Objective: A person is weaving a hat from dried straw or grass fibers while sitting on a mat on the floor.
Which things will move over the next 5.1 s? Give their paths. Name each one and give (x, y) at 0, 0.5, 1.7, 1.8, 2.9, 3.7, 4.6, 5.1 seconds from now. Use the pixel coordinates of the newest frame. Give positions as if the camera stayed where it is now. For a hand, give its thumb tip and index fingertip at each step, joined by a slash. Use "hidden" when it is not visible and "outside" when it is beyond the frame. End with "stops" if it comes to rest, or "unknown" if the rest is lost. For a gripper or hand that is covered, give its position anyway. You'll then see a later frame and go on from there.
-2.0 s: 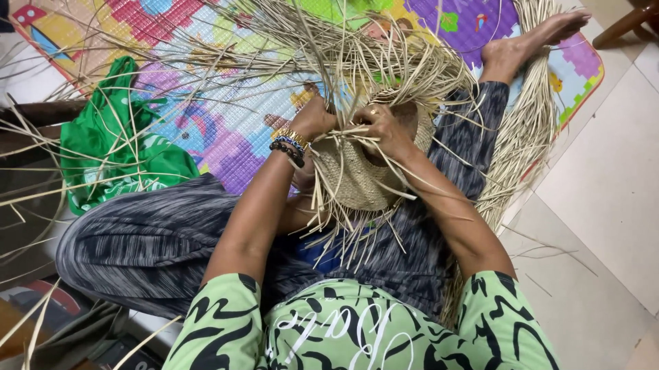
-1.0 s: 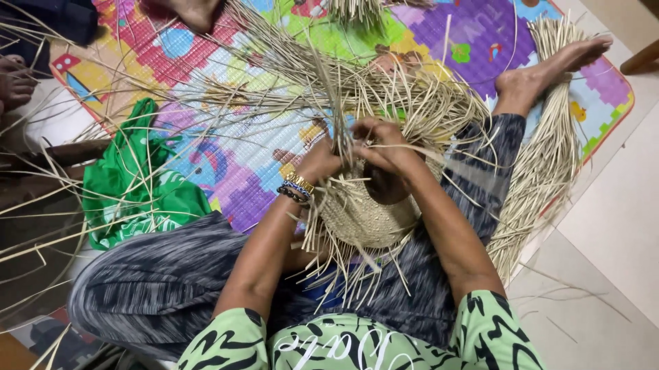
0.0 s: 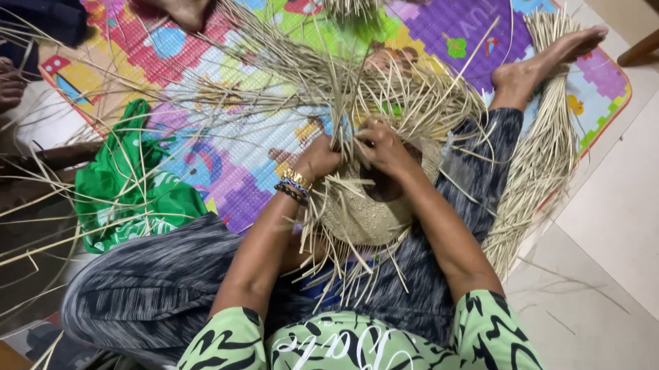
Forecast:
left hand: (353, 162)/(347, 163) (359, 156)/(344, 162) (360, 157)/(353, 158) (360, 158)/(354, 158) (358, 154)/(347, 149) (351, 149)/(344, 149) (353, 151)/(355, 148) (349, 144)/(348, 139)
right hand: (357, 148)/(358, 142) (360, 161)/(357, 155) (357, 143)/(361, 142) (357, 137)/(362, 138) (371, 164)/(370, 154) (378, 46)/(374, 50) (416, 149)/(419, 147) (397, 153)/(395, 147)

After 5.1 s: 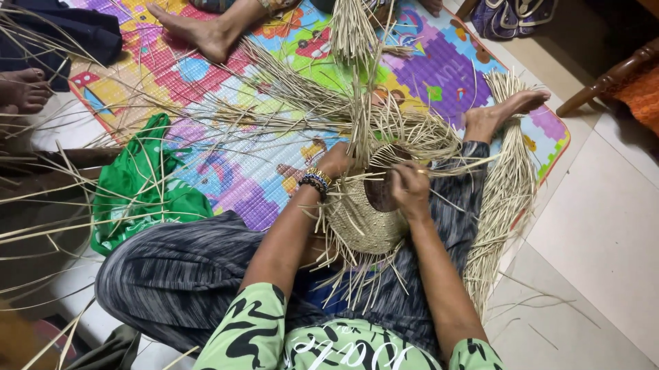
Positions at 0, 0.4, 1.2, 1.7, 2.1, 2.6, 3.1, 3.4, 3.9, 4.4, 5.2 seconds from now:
partly woven straw hat: (373, 201) (374, 195) (371, 194) (376, 200) (374, 196) (367, 190) (368, 192) (366, 197) (365, 197) (373, 191) (367, 186)
left hand: (354, 161)/(352, 159) (357, 163)/(356, 158) (359, 160)/(353, 157) (349, 145)/(327, 153) (340, 156)/(315, 153) (310, 154)/(316, 167) (338, 166)/(331, 170) (341, 169)/(331, 172) (345, 164)/(331, 169) (313, 183)/(311, 192) (306, 176)/(307, 181)
right hand: (395, 170)/(394, 165) (367, 159)/(367, 157) (371, 153)/(365, 162) (341, 202)/(325, 224) (327, 212)/(326, 227) (351, 205)/(340, 214) (361, 173)/(361, 174) (367, 167)/(365, 173) (349, 172)/(350, 174) (282, 237)/(284, 232) (410, 155)/(412, 153)

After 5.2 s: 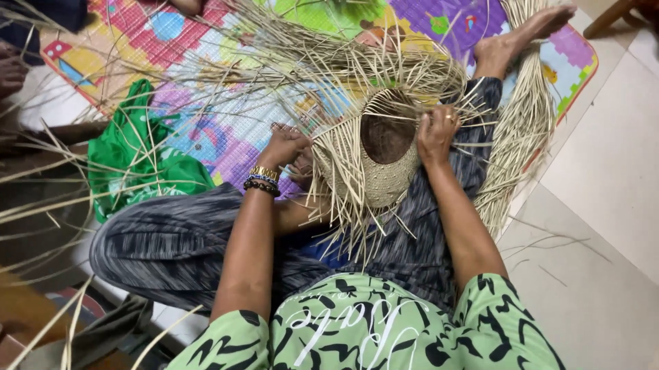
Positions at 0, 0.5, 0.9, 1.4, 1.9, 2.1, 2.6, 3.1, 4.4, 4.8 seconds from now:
partly woven straw hat: (375, 150) (376, 150) (365, 155) (378, 152) (380, 150) (380, 151) (384, 151) (381, 155) (391, 153) (391, 159)
left hand: (308, 144)/(310, 149) (314, 144)/(314, 144) (311, 147)/(313, 147) (319, 141)/(322, 144) (319, 140)/(322, 140) (326, 141)/(325, 143) (323, 137)/(324, 147) (328, 143)/(328, 146) (348, 136)/(341, 138) (338, 141)/(335, 146)
right hand: (421, 113)/(424, 111) (327, 123)/(326, 127) (338, 138)/(340, 122) (333, 134)/(335, 133) (326, 141)/(324, 140) (325, 135)/(323, 136) (332, 153)/(329, 141) (325, 126)/(327, 112) (340, 133)/(344, 132) (351, 147)/(337, 146)

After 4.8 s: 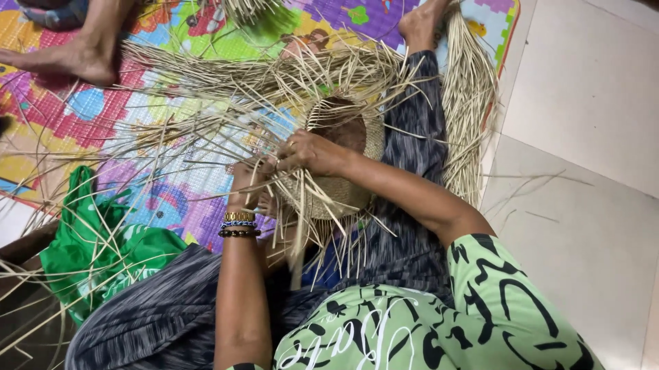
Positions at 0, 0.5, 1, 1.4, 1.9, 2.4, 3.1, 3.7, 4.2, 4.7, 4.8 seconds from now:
left hand: (272, 162)/(273, 165) (281, 158)/(286, 164) (288, 157)/(286, 163) (287, 155)/(284, 160) (286, 155)/(285, 159) (277, 157)/(273, 161) (285, 153)/(278, 153) (283, 141)/(288, 148) (284, 134)/(281, 139) (293, 135)/(290, 132) (287, 137)/(289, 135)
right hand: (283, 164)/(272, 167) (285, 159)/(282, 159) (268, 146)/(266, 129) (286, 154)/(285, 147) (282, 151)/(282, 148) (292, 166)/(281, 153) (274, 145)/(272, 138) (290, 140)/(277, 145) (288, 142)/(286, 135) (278, 128)/(286, 121) (284, 137)/(290, 129)

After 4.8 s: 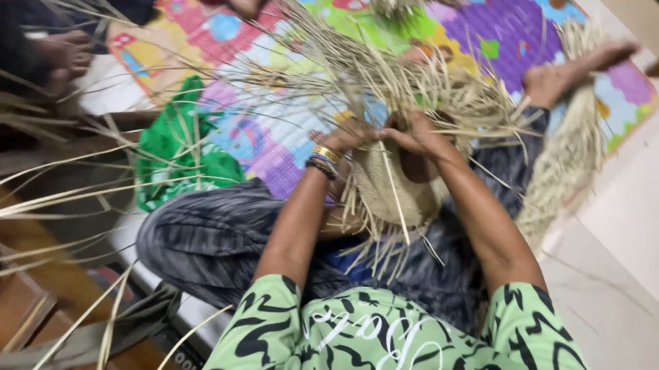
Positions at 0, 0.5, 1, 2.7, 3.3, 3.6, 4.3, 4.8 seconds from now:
left hand: (375, 137)/(377, 136) (382, 134)/(372, 140) (382, 126)/(370, 136) (367, 150)/(362, 147) (393, 145)/(390, 142) (387, 151)/(376, 143) (383, 148)/(369, 151) (376, 150)/(367, 153)
right hand: (378, 136)/(384, 131) (385, 127)/(385, 127) (379, 139)/(373, 134) (381, 140)/(382, 136) (390, 140)/(395, 138) (391, 150)/(398, 150) (391, 146)/(396, 144) (393, 162)/(399, 160)

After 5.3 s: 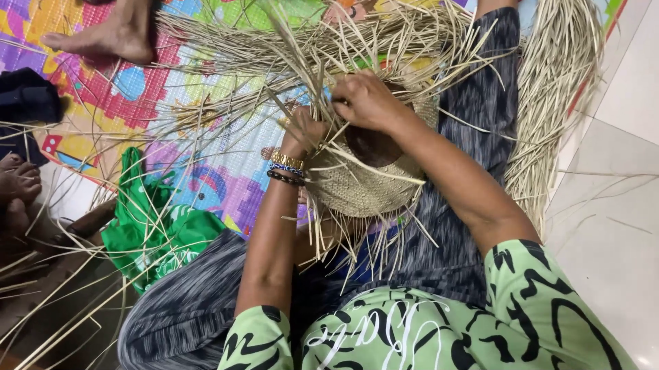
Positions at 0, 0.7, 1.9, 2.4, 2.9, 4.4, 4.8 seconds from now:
left hand: (329, 124)/(327, 132) (336, 112)/(319, 127) (318, 129)/(318, 129) (323, 125)/(306, 128) (304, 131)/(298, 146) (305, 129)/(303, 135) (305, 130)/(295, 141)
right hand: (337, 108)/(337, 101) (338, 95)/(338, 100) (322, 123)/(320, 137) (325, 186)/(332, 200) (325, 179)/(328, 196) (327, 208)/(332, 149) (325, 200)/(333, 148)

